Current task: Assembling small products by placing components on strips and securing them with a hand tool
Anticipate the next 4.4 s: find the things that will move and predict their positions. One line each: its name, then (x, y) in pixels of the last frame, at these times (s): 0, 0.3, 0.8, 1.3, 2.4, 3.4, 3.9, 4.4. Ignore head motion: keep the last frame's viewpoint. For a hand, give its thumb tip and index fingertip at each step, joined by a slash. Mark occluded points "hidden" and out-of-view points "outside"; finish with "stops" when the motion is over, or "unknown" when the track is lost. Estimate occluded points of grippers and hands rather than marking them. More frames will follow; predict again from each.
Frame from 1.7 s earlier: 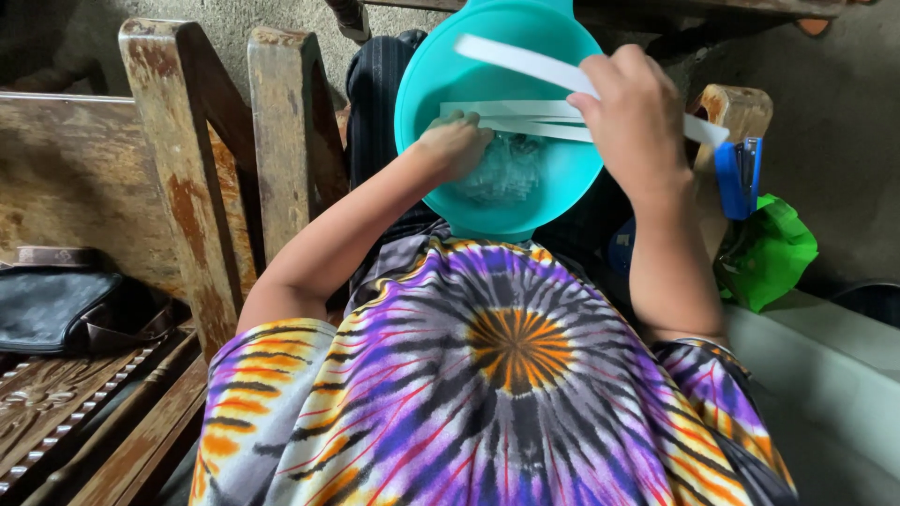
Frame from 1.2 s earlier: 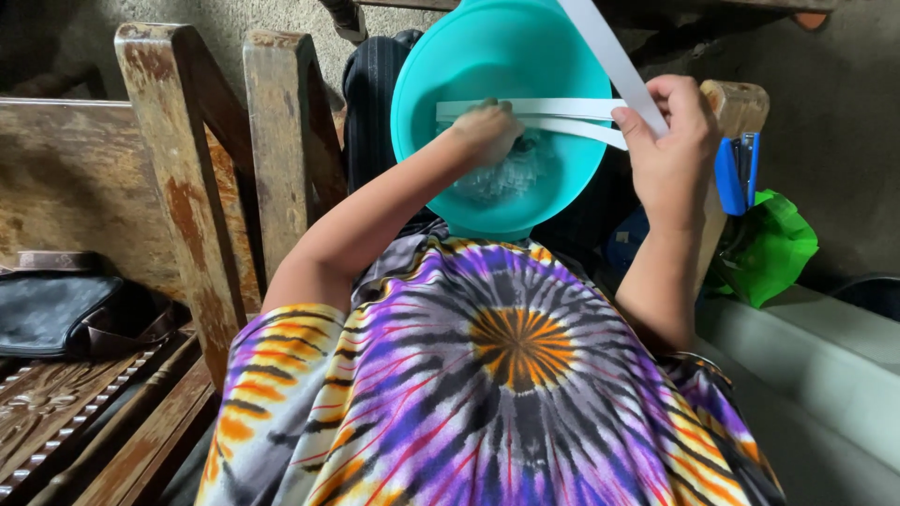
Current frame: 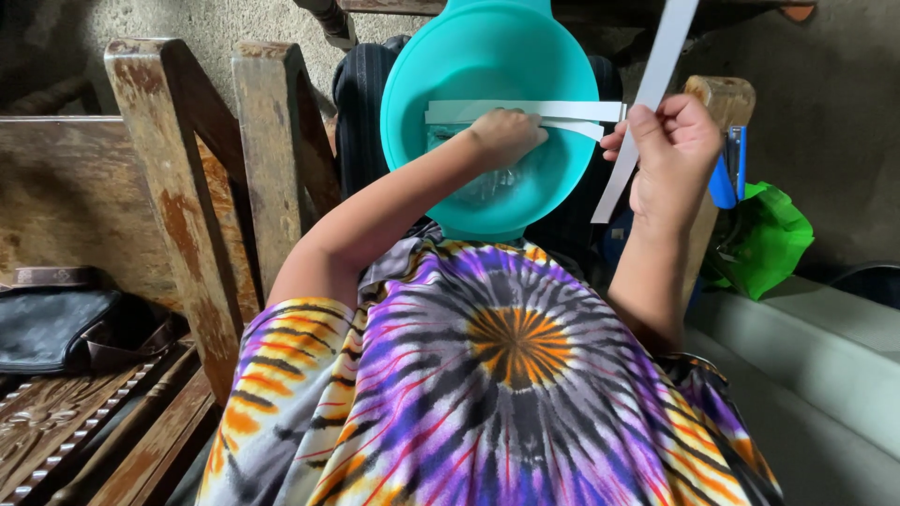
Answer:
long white paper strip: (650, 91) (672, 104) (663, 108) (664, 106) (556, 80) stops
small clear sachet of peppercorns: hidden hidden hidden hidden (487, 110) (457, 102) (496, 113) (509, 97)
left hand: (531, 137)/(527, 142) (533, 131)/(526, 136) (529, 143)/(526, 147) (526, 135)/(524, 145) (466, 102)/(462, 105) (437, 96)/(433, 94) (481, 107)/(477, 101) (508, 113)/(488, 70)
right hand: (635, 105)/(644, 115) (660, 102)/(658, 97) (704, 99)/(610, 113) (697, 106)/(607, 109) (551, 123)/(570, 78) (542, 142)/(576, 96) (512, 118)/(514, 108) (519, 110)/(524, 118)

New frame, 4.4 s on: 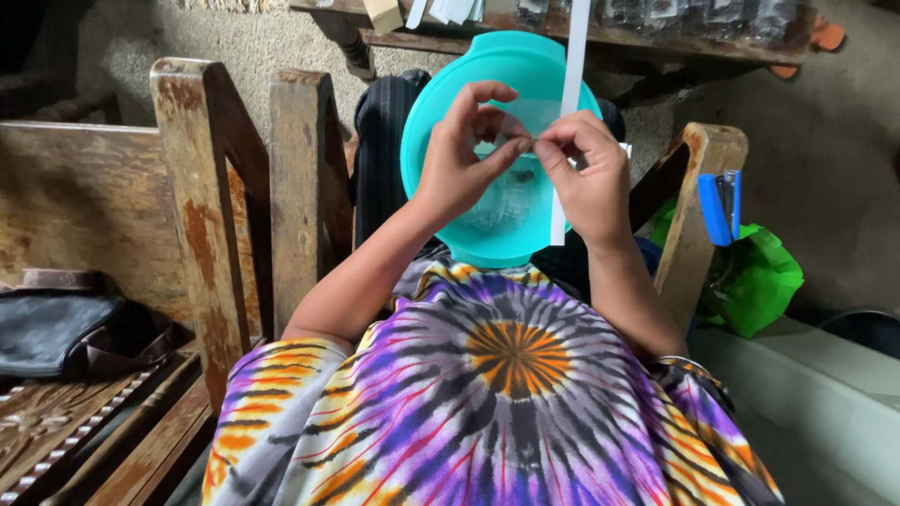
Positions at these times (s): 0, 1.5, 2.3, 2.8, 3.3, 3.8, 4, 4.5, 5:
small clear sachet of peppercorns: (530, 126) (546, 108) (544, 124) (545, 134) (553, 132) (545, 143) (541, 143) (536, 147) (541, 157)
left hand: (528, 141)/(513, 102) (526, 135)/(533, 48) (538, 118)/(509, 89) (535, 113)/(534, 123) (541, 116)/(549, 105) (539, 121)/(544, 118) (541, 118)/(542, 115) (536, 117)/(538, 112) (539, 128)/(546, 134)
right hand: (538, 139)/(542, 147) (540, 118)/(545, 129) (580, 105)/(614, 109) (572, 121)/(586, 125) (571, 121)/(577, 117) (576, 120)/(584, 116) (577, 123)/(584, 116) (560, 128)/(567, 124) (555, 127)/(553, 131)

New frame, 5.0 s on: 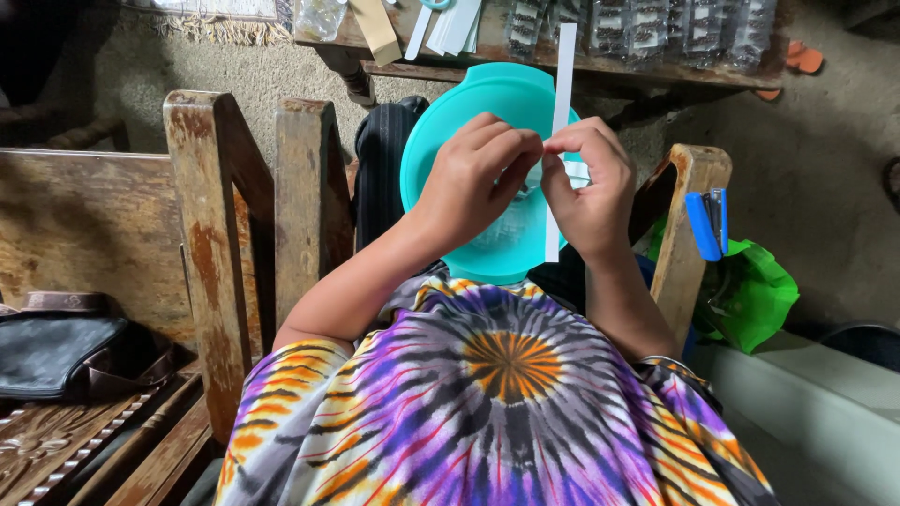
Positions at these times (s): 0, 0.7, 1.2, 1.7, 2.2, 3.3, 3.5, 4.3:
left hand: (532, 148)/(538, 153) (511, 135)/(514, 135) (525, 144)/(527, 151) (532, 159)/(556, 147) (522, 147)/(537, 142) (528, 147)/(537, 138) (530, 146)/(538, 135) (536, 157)/(539, 158)
right hand: (547, 146)/(545, 150) (548, 137)/(542, 138) (546, 147)/(547, 149) (569, 141)/(569, 146) (565, 143)/(567, 147) (557, 144)/(556, 139) (555, 144)/(554, 141) (547, 152)/(548, 154)

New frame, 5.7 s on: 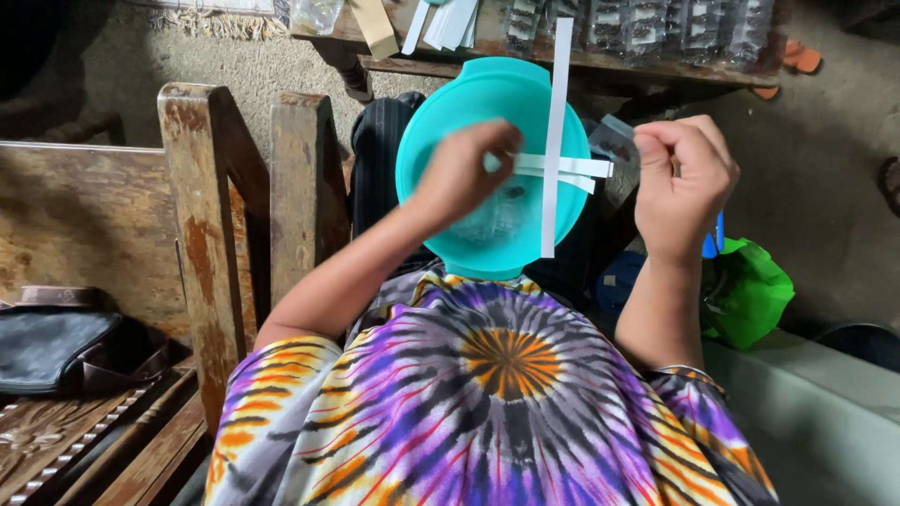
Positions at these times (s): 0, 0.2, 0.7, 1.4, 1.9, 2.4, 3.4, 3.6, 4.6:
long white paper strip: (554, 138) (554, 138) (548, 114) (561, 80) (561, 70) (557, 68) (545, 90) (542, 93) (548, 85)
small clear sachet of peppercorns: (615, 142) (622, 137) (585, 183) (538, 199) (531, 194) (532, 188) (527, 184) stops
blue stapler: (713, 236) (713, 236) (713, 236) (713, 236) (713, 236) (713, 236) (713, 236) (713, 236) (618, 165)
left hand: (509, 165)/(519, 148) (550, 230)/(563, 199) (532, 199)/(547, 171) (523, 156)/(558, 151) (520, 153)/(557, 141) (522, 151)/(561, 127) (525, 163)/(520, 163) stops
right hand: (640, 126)/(641, 134) (653, 125)/(652, 132) (603, 163)/(603, 166) (541, 177)/(547, 180) (541, 174)/(549, 173) (542, 166)/(549, 169) (539, 163)/(547, 171) (560, 163)/(569, 149) (605, 176)/(607, 143)

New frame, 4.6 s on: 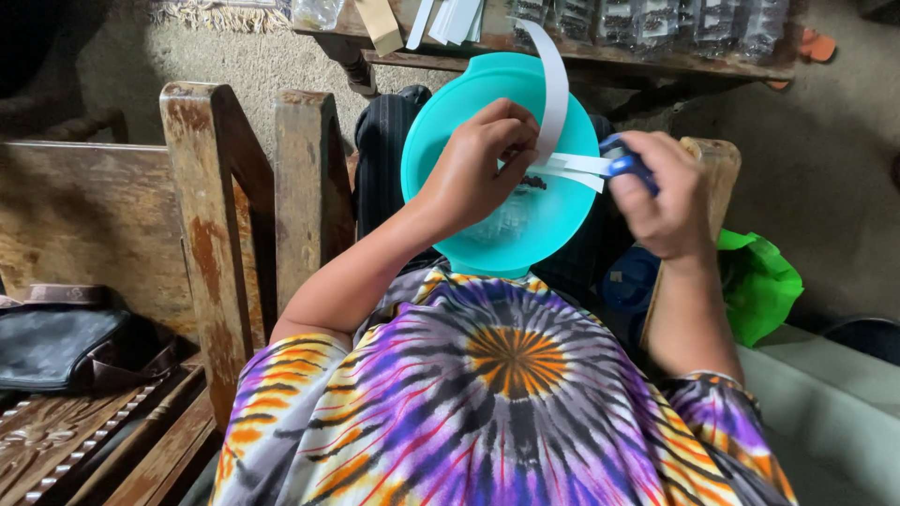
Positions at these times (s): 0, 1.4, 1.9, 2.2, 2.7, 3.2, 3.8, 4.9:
long white paper strip: (557, 87) (558, 87) (543, 62) (494, 50) (550, 57) (536, 87) stops
small clear sachet of peppercorns: (532, 179) (526, 190) (520, 183) (495, 165) (513, 172) (515, 180) (518, 181) (512, 169)
blue stapler: (629, 166) (564, 188) (591, 186) (705, 181) (703, 208) stops
left hand: (532, 153)/(523, 155) (566, 220)/(547, 168) (535, 144)/(531, 138) (492, 117)/(499, 100) (529, 139)/(529, 134) (524, 150)/(514, 149) (483, 192)/(483, 179) (451, 195)/(452, 205)
right hand: (613, 173)/(615, 139) (527, 200)/(572, 172) (550, 207)/(581, 149) (673, 175)/(724, 165) (711, 168)/(735, 148) (548, 104)/(592, 51) (533, 134)/(529, 128) (538, 159)/(537, 155)

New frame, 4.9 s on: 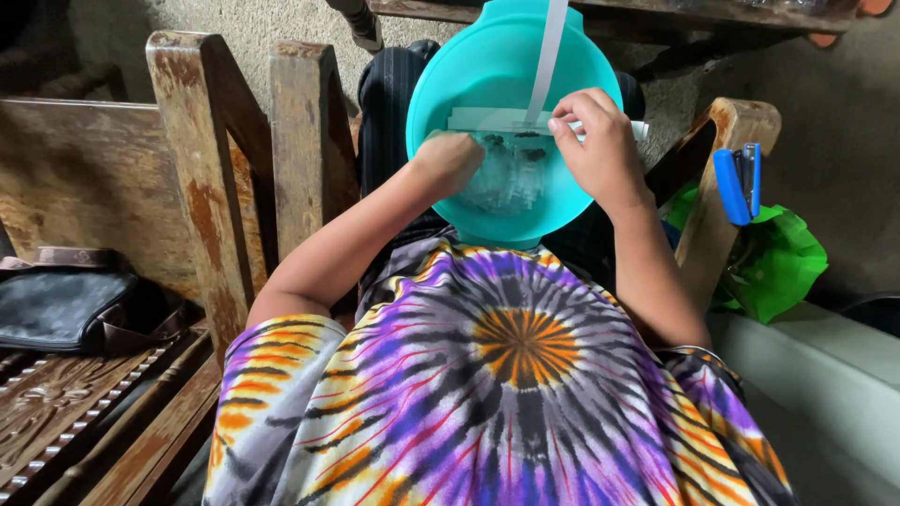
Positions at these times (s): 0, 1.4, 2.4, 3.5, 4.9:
small clear sachet of peppercorns: hidden (493, 144) (550, 137) (570, 112) (581, 128)
left hand: (461, 162)/(462, 172) (469, 154)/(471, 164) (529, 127)/(536, 90) (555, 133)/(530, 84) (555, 109)/(562, 117)
right hand: (557, 123)/(556, 120) (501, 168)/(499, 140) (534, 129)/(541, 128) (578, 102)/(586, 117) (599, 117)/(595, 114)

